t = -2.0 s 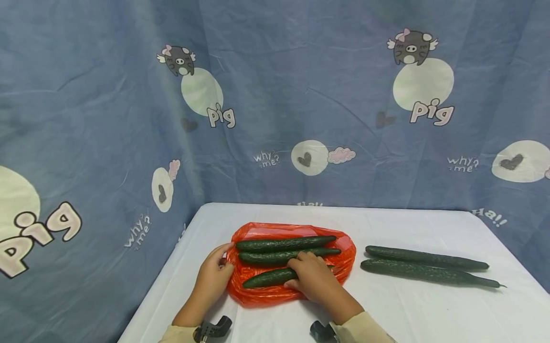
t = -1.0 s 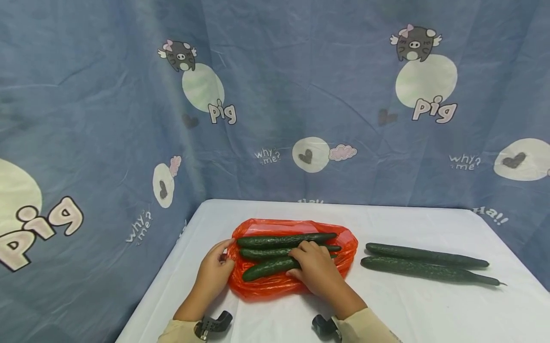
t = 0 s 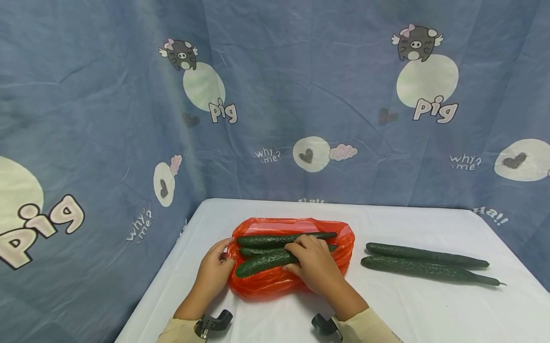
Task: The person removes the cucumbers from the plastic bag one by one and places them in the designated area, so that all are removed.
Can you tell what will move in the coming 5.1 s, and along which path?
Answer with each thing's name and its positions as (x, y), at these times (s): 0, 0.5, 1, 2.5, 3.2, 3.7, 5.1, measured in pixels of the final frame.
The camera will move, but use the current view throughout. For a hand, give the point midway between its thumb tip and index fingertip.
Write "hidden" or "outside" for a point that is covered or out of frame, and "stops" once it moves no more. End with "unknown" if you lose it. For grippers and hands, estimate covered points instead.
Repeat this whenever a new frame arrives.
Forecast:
dark green cucumber: (285, 257) (285, 255) (290, 250) (319, 258) (333, 258) (355, 262) (403, 272)
right hand: (276, 257) (274, 255) (279, 251) (308, 259) (324, 259) (342, 263) (380, 271)

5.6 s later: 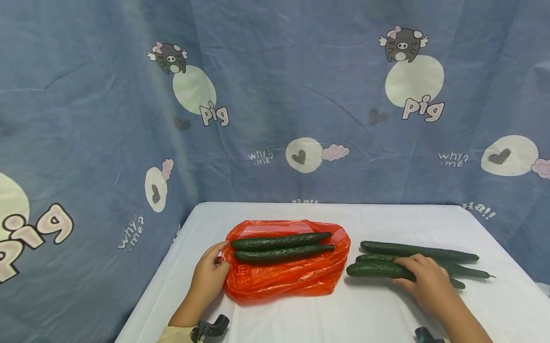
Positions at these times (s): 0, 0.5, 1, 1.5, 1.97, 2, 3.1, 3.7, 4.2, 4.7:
dark green cucumber: (406, 272) (413, 273) (421, 273) (425, 273) stops
right hand: (383, 272) (391, 273) (400, 273) (405, 272) (406, 274) (406, 275) (401, 262) (375, 251) (344, 247) (322, 241)

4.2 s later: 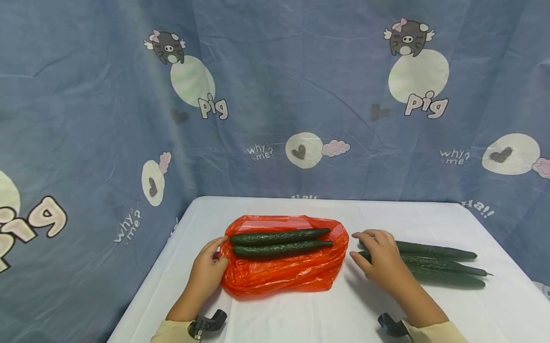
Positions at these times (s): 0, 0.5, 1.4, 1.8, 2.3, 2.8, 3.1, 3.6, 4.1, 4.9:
right hand: (343, 244) (320, 238) (289, 232) (279, 233) (269, 233) (265, 236) stops

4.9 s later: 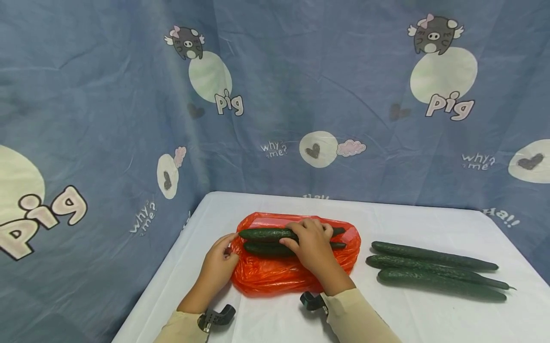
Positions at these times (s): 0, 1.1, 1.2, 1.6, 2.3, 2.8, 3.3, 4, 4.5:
dark green cucumber: (292, 233) (312, 240) (314, 240) (330, 240) (346, 249) (364, 253) (378, 259) (406, 266) (425, 275)
right hand: (274, 233) (299, 237) (301, 237) (311, 240) (328, 247) (345, 251) (360, 255) (384, 261) (399, 270)

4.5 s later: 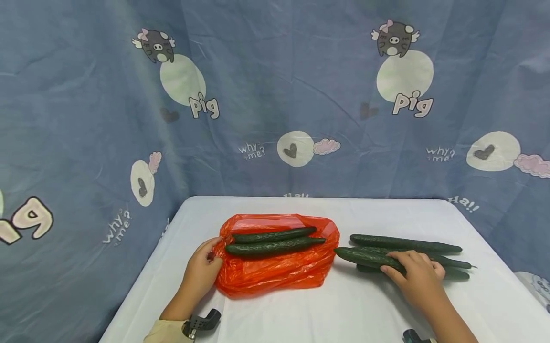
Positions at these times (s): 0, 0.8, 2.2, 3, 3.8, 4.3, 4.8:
dark green cucumber: (396, 262) (409, 272) (411, 283) (411, 282) (416, 290) stops
right hand: (374, 260) (389, 268) (388, 283) (393, 276) (369, 258) (332, 244) (296, 243)

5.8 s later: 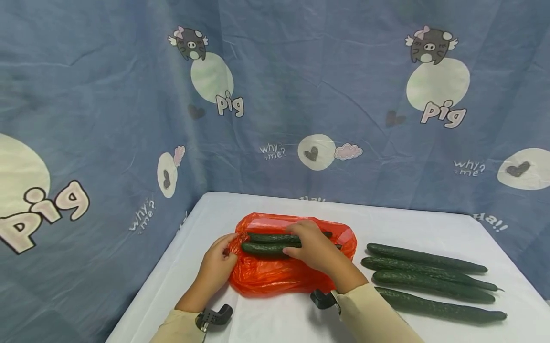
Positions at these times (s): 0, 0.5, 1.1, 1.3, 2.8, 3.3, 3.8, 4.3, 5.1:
dark green cucumber: (290, 251) (291, 249) (292, 252) (292, 252) (292, 252) (292, 254) (292, 251) (287, 244) (305, 247)
right hand: (276, 241) (270, 251) (270, 254) (271, 254) (269, 254) (270, 254) (270, 252) (266, 245) (281, 248)

